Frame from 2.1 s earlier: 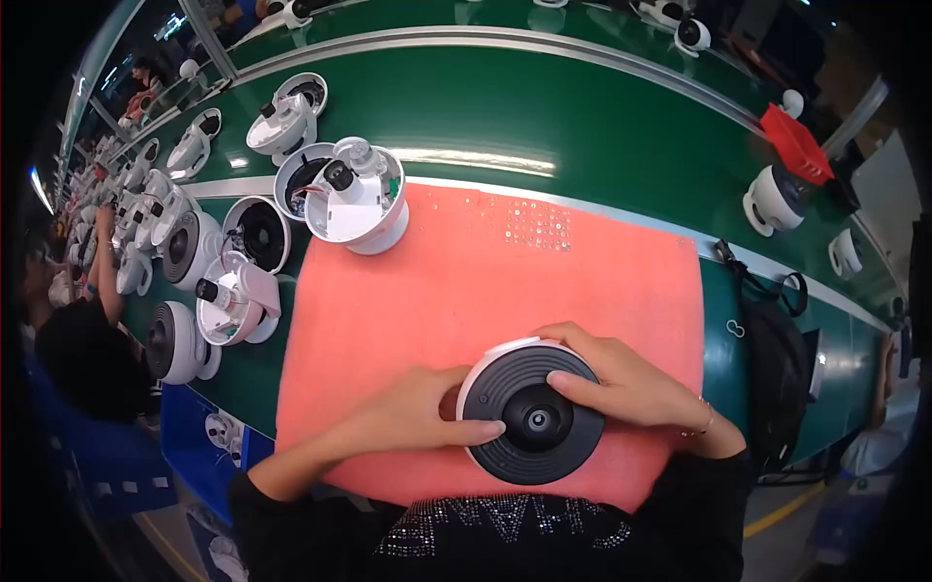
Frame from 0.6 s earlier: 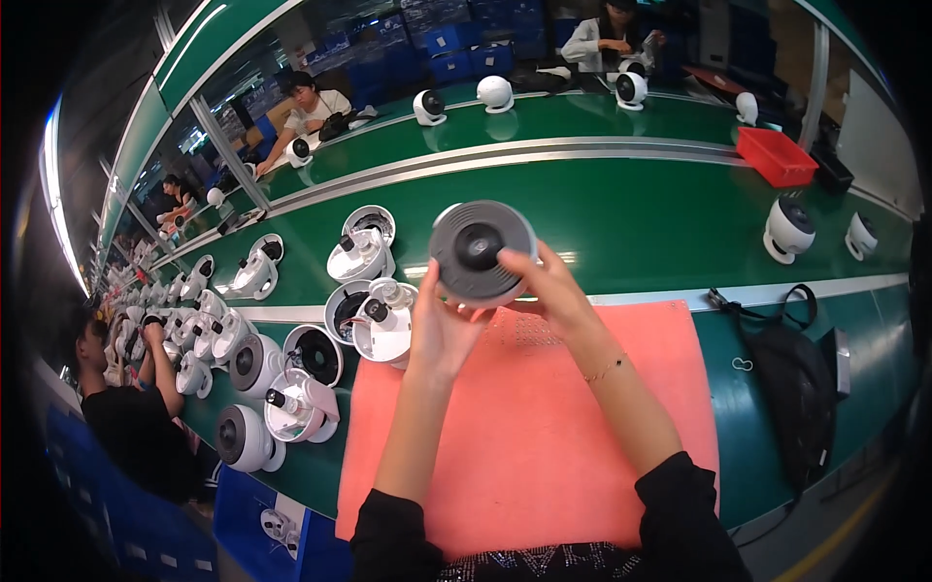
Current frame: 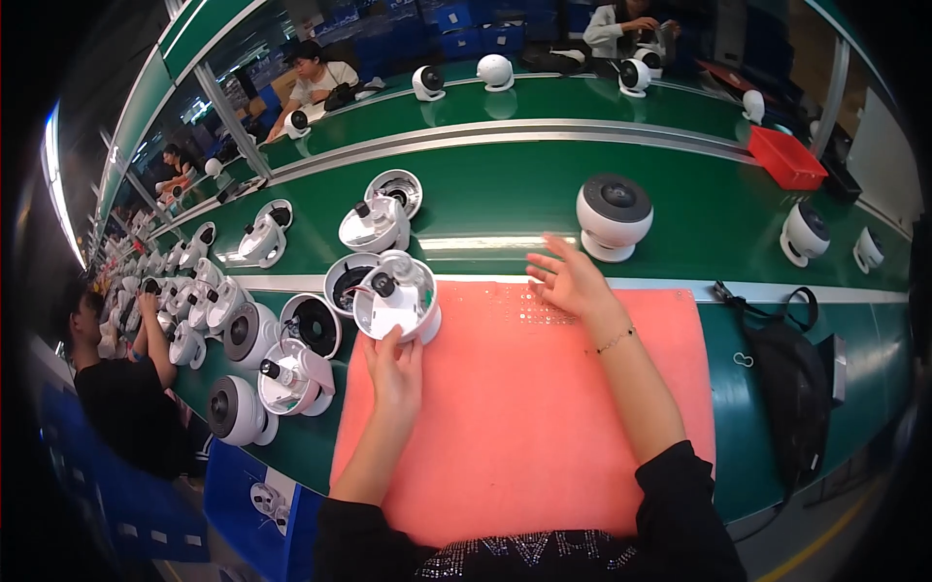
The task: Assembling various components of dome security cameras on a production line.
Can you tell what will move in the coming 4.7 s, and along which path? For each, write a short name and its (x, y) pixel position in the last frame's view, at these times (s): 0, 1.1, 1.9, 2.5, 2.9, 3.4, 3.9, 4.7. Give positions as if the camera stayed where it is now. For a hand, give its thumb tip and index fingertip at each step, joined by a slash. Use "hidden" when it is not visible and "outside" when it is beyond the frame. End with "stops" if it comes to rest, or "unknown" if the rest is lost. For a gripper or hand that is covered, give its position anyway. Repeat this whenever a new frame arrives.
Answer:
white dome camera with dark face: (395, 298) (442, 432) (468, 469) (469, 472) (470, 472) (462, 472) (457, 469) (426, 466)
left hand: (394, 326)/(377, 315) (497, 411)/(497, 419) (478, 526)/(447, 501) (478, 528)/(458, 507) (459, 548)/(448, 509) (442, 533)/(444, 501) (441, 512)/(408, 504) (421, 511)/(384, 505)
right hand: (546, 234)/(543, 242) (581, 475)/(575, 436) (529, 478)/(529, 448) (524, 464)/(518, 436) (535, 474)/(521, 441) (495, 458)/(505, 434) (464, 423)/(504, 413) (459, 520)/(398, 465)

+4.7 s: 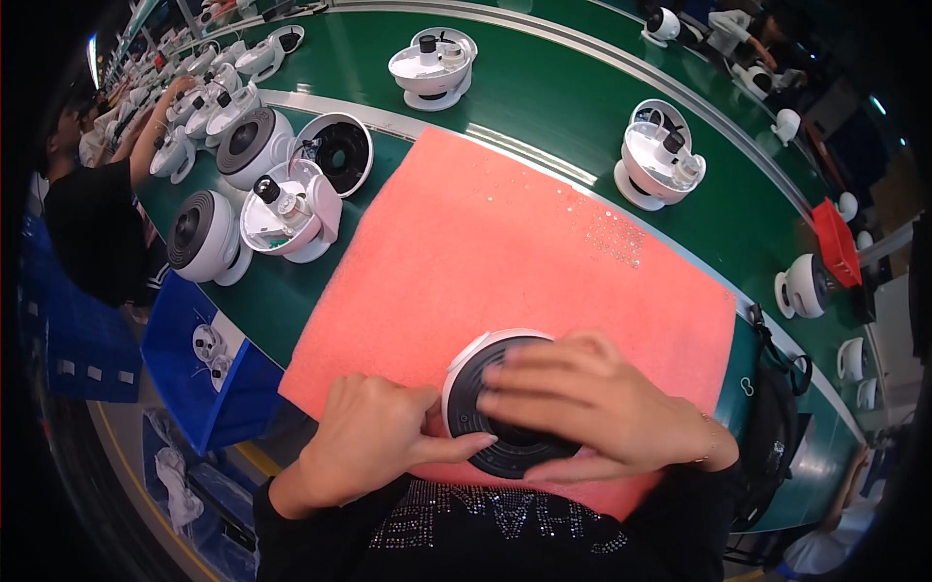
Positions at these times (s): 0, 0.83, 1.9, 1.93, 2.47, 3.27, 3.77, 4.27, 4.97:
white dome camera with dark face: (513, 403) (522, 236) (727, 179) stops
white dome camera with dark face: (663, 157) (663, 157) (663, 157) (663, 157) (788, 168) (498, 248) (505, 304) (481, 326) (501, 391)
left hand: (469, 443)/(421, 424) (458, 312)/(449, 179) (556, 220)/(562, 207) (556, 226)/(558, 213) unknown
right hand: (535, 477)/(492, 403) (515, 305)/(557, 156) (693, 179)/(671, 188) (703, 191)/(682, 198) (779, 191)/(776, 196) (552, 216)/(522, 210) (544, 307)/(552, 293) (478, 502)/(464, 453) (553, 395)/(543, 356)

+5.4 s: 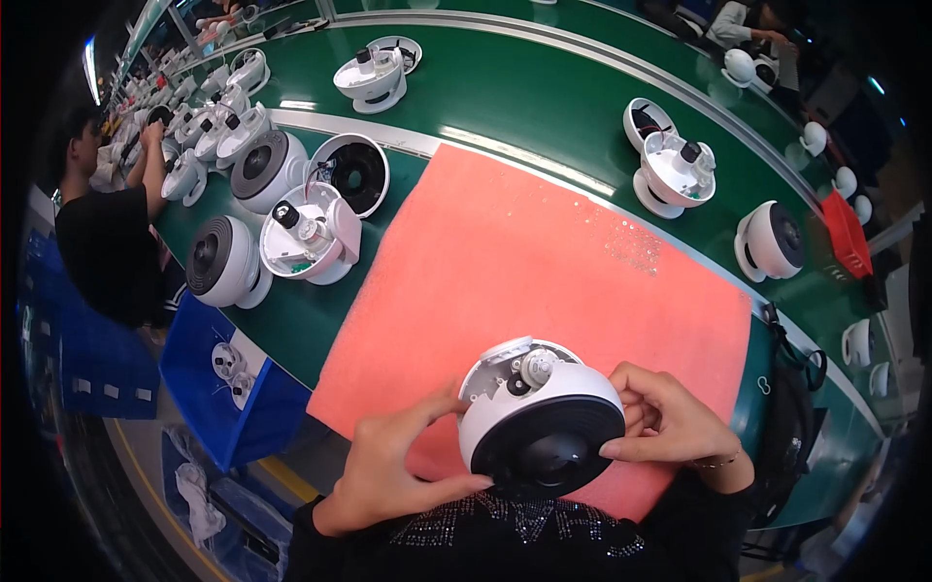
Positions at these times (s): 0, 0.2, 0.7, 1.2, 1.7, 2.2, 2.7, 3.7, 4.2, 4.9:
white dome camera with dark face: (539, 418) (549, 425) (533, 420) (528, 414) (522, 415) (539, 365) (536, 167) (757, 209) stops
white dome camera with dark face: (676, 170) (676, 170) (676, 170) (676, 170) (676, 170) (676, 170) (676, 170) (676, 170) (852, 231) (568, 301)
left hand: (482, 486)/(461, 411) (487, 509)/(485, 444) (491, 473)/(478, 401) (484, 448)/(426, 427) (483, 450)/(425, 426) (515, 443)/(495, 316) (413, 173)/(468, 137) (568, 254)/(575, 248) (533, 248)/(570, 259) (383, 383)/(453, 358)
right hand: (602, 454)/(596, 412) (616, 448)/(606, 408) (585, 436)/(595, 415) (573, 373)/(600, 388) (538, 478)/(509, 432) (536, 426)/(571, 320) (524, 281)/(608, 134) (764, 228)/(753, 246) (818, 235)/(808, 227) (611, 320)/(603, 291)

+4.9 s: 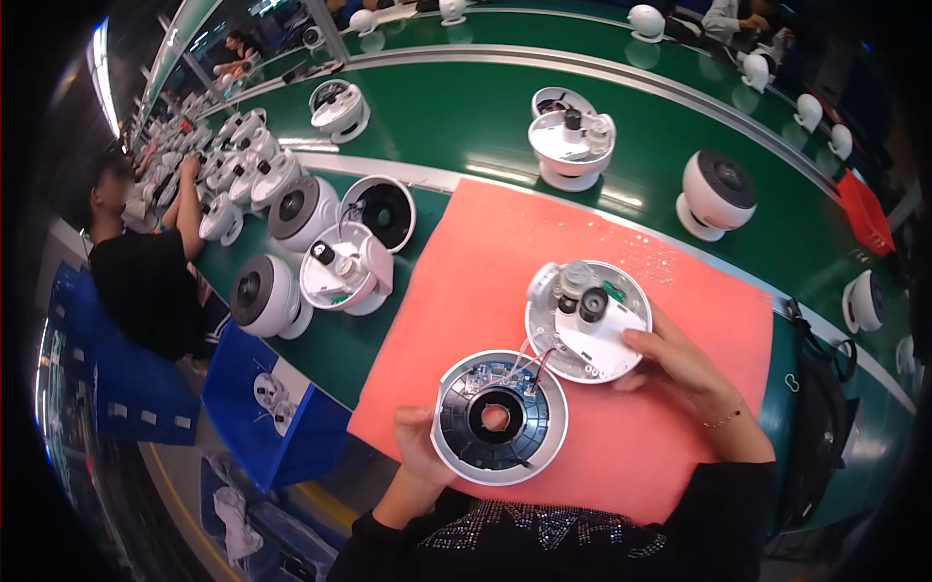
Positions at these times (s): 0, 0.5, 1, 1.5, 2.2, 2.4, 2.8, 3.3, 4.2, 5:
white dome camera with dark face: (587, 320) (589, 331) (597, 329) (573, 422) (558, 421) (561, 421) (552, 422) (552, 421) (563, 288) (543, 191)
left hand: (414, 403)/(479, 379) (423, 415)/(495, 391) (556, 359)/(529, 290) (502, 467)/(512, 410) (515, 464)/(485, 427) (519, 455)/(468, 437) (518, 458)/(467, 435) (517, 453)/(464, 437) (510, 362)/(487, 225) (441, 180)/(494, 150)
right hand: (624, 330)/(617, 306) (547, 493)/(519, 483) (670, 316)/(653, 285) (633, 442)/(624, 382) (596, 420)/(625, 403) (584, 382)/(622, 389) (571, 460)/(569, 414) (576, 474)/(543, 434) (571, 358)/(596, 210) (526, 270)/(608, 160)

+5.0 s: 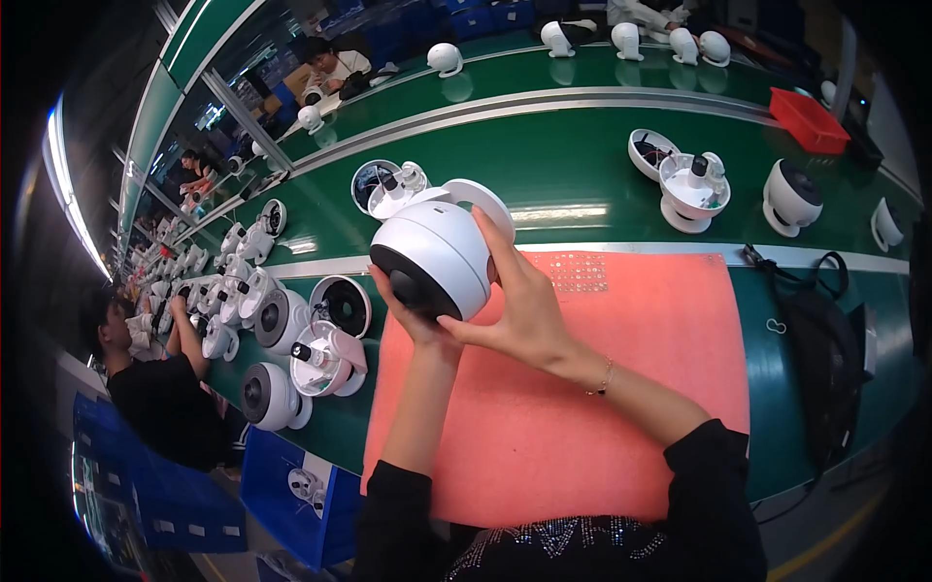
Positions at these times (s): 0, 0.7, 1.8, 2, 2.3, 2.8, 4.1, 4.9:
white dome camera with dark face: (437, 255) (570, 186) (559, 207) stops
white dome camera with dark face: (693, 189) (693, 189) (480, 317) (489, 368) (447, 379) (487, 362) (495, 430) (499, 428)
left hand: (365, 270)/(408, 229) (504, 291)/(512, 283) (403, 411)/(461, 381) (382, 452)/(434, 417) (372, 471)/(430, 431) (479, 407)/(450, 361) (483, 465)/(466, 447) (484, 455)/(441, 452)
right hand: (447, 323)/(481, 208) (597, 173)/(595, 181) (541, 302)/(525, 303) (538, 365)/(534, 338) (500, 504)/(470, 460) (548, 355)/(543, 321) (548, 406)/(580, 413) (546, 398)/(589, 402)

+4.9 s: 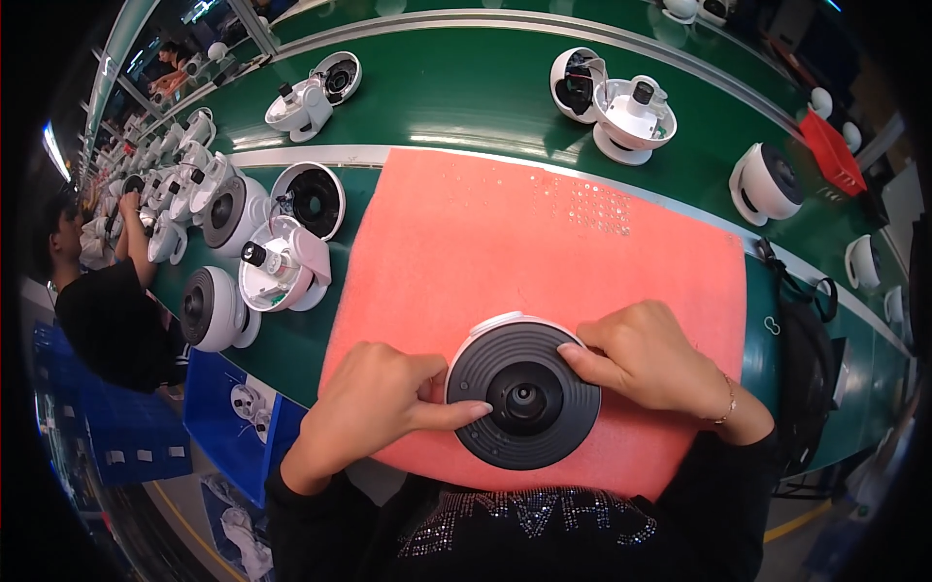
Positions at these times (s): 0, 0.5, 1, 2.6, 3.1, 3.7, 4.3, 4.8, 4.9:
white dome camera with dark face: (523, 391) (523, 395) (528, 391) (534, 327) (497, 116) (630, 112) (672, 130) stops
white dome camera with dark face: (633, 116) (633, 116) (633, 116) (633, 116) (633, 116) (633, 116) (774, 153) stops
left hand: (479, 413)/(421, 401) (477, 411)/(422, 396) (482, 407)/(425, 395) (517, 402)/(483, 264) (346, 150)/(402, 102) (515, 216)/(522, 195) (479, 291)/(498, 281) (462, 303)/(475, 295) (462, 309)/(475, 301)
right hand: (562, 352)/(600, 362) (563, 356)/(597, 352) (755, 283)/(735, 200) (532, 384)/(568, 262) (470, 246)/(553, 89) (630, 118)/(626, 128) (791, 175)/(776, 185) (776, 154)/(810, 164) (766, 162)/(795, 157)

